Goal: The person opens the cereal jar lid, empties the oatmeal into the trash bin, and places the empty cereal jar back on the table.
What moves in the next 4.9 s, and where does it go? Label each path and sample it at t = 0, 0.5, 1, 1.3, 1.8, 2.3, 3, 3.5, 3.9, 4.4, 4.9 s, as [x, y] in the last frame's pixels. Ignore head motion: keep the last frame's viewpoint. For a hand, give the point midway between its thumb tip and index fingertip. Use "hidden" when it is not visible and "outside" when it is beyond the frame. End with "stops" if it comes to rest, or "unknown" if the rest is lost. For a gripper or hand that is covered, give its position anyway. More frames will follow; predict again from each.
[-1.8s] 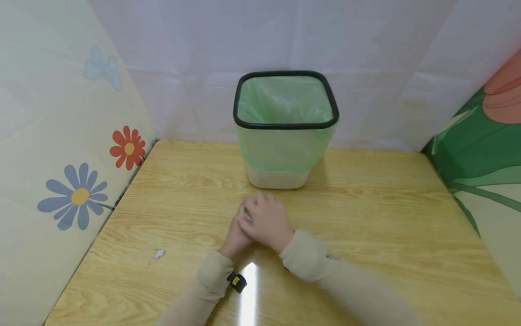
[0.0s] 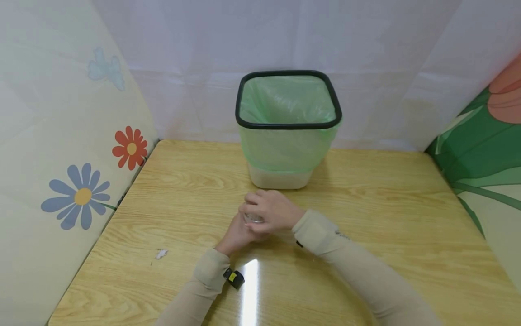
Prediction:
clear round jar lid: [256, 216] [257, 214] [268, 211] [277, 211] [286, 211] [289, 211] [294, 213] [297, 216] [300, 218] [303, 219] [304, 220]
right hand: [255, 219] [255, 217] [268, 209] [276, 206] [285, 205] [288, 206] [291, 208] [296, 209] [300, 210] [302, 213] [304, 215]

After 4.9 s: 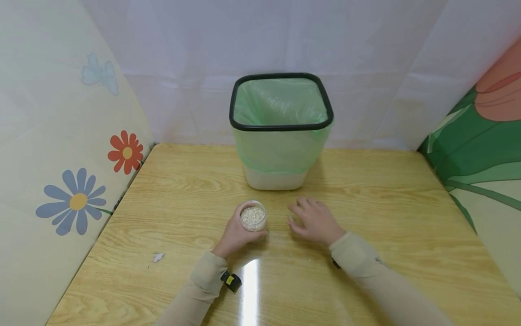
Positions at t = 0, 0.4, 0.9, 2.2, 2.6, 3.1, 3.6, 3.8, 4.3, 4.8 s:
clear jar of oatmeal: [254, 218] [254, 218] [254, 218] hidden [253, 217] [247, 216] [242, 212] [240, 212] [236, 208] [231, 203]
right hand: [300, 215] [301, 218] [302, 221] [304, 230] [305, 227] [310, 211] [320, 190] [320, 186] [321, 182] [328, 171]

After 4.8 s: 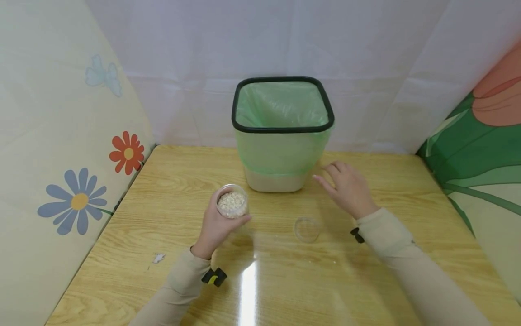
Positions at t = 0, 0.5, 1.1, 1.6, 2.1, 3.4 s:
clear jar of oatmeal: [233, 204] [228, 198] [226, 194] [224, 189] [225, 188] [218, 177]
left hand: [252, 202] [247, 196] [245, 191] [243, 185] [244, 185] [236, 174]
right hand: [329, 173] [335, 158] [339, 138] [342, 125] [340, 115] [337, 107]

